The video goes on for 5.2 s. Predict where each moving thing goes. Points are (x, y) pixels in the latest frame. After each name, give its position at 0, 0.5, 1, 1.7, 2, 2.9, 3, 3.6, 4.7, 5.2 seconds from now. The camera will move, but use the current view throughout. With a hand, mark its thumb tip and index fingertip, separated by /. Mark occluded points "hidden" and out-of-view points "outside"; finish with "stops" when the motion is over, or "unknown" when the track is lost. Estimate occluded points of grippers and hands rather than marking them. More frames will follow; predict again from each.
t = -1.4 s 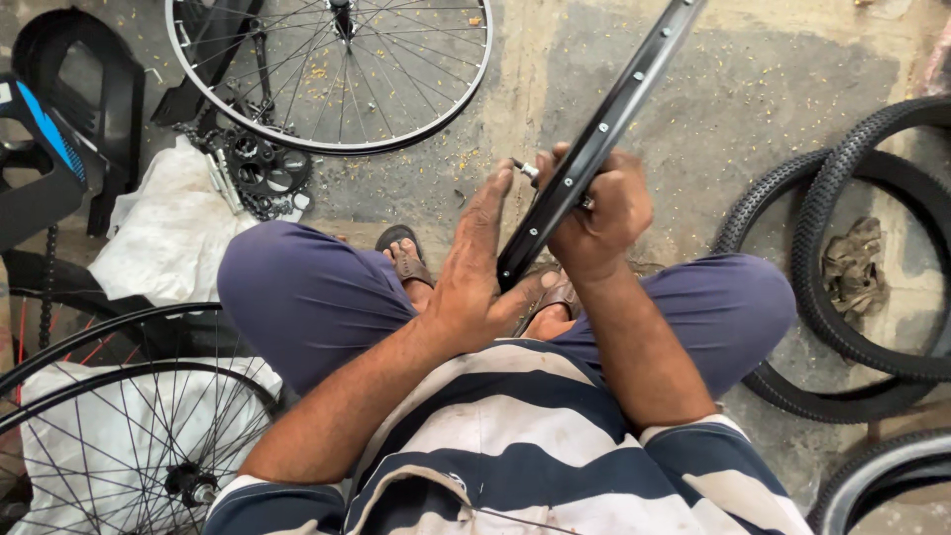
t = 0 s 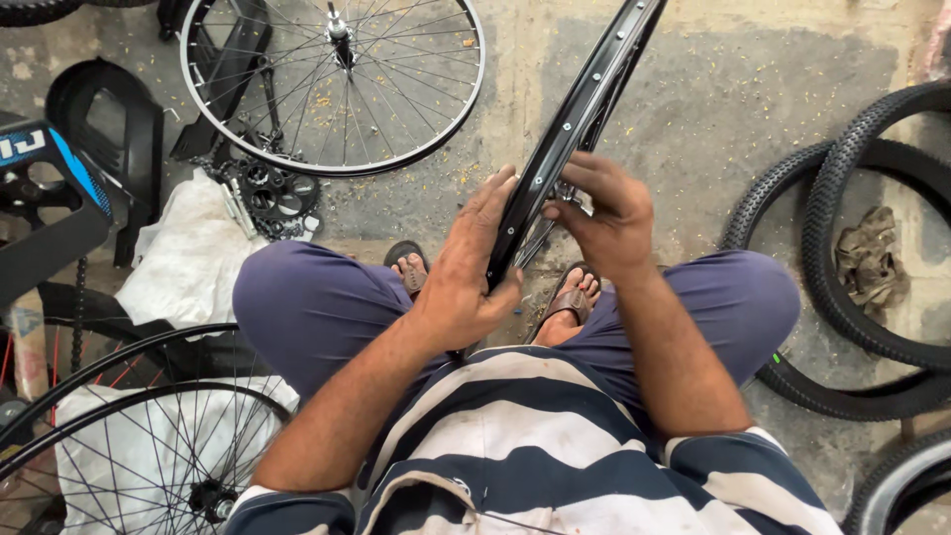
left hand: (508, 275)/(507, 178) (539, 285)/(493, 182) (551, 292)/(500, 188) (542, 290)/(493, 186) (534, 286)/(481, 182) (509, 276)/(504, 181) (511, 273)/(503, 171) (541, 287)/(483, 175) stops
right hand: (548, 208)/(557, 170) (528, 171)/(564, 183) (585, 216)/(560, 177) (521, 183)/(533, 148) (551, 216)/(532, 179) (579, 188)/(590, 166) (559, 204)/(566, 180) (527, 195)/(554, 199) (513, 192)/(519, 158) (526, 196)/(557, 186)

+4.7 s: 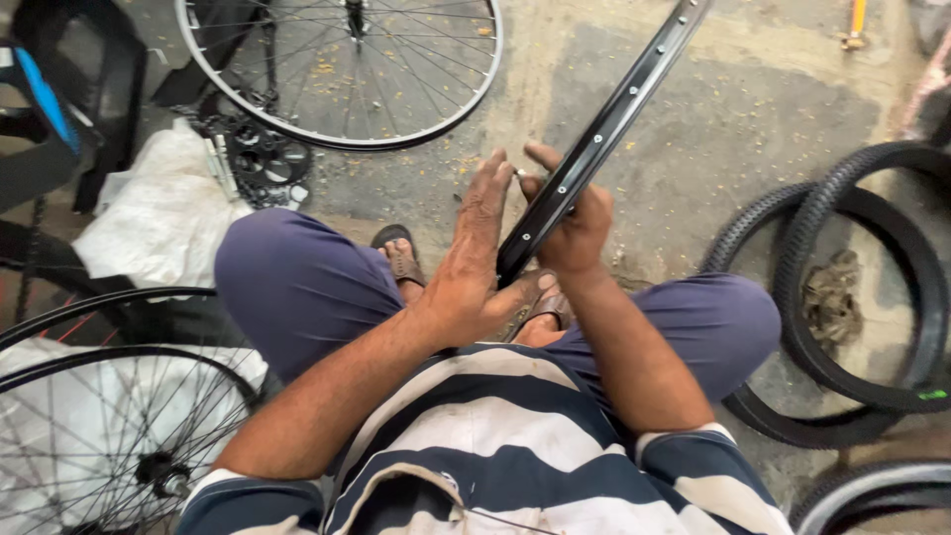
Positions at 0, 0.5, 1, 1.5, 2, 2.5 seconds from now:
black-rimmed spoked bicycle wheel: (591, 152) (587, 159) (583, 159) (590, 157) (588, 154) (563, 153)
left hand: (543, 280)/(498, 165) (542, 283)/(496, 171) (543, 282)/(497, 167) (542, 284)/(499, 172) (538, 279)/(496, 165) (495, 296)/(490, 219)
right hand: (522, 189)/(533, 156) (536, 195)/(570, 189) (572, 201)/(555, 176) (539, 198)/(568, 197) (545, 207)/(546, 176) (566, 155)/(562, 145)

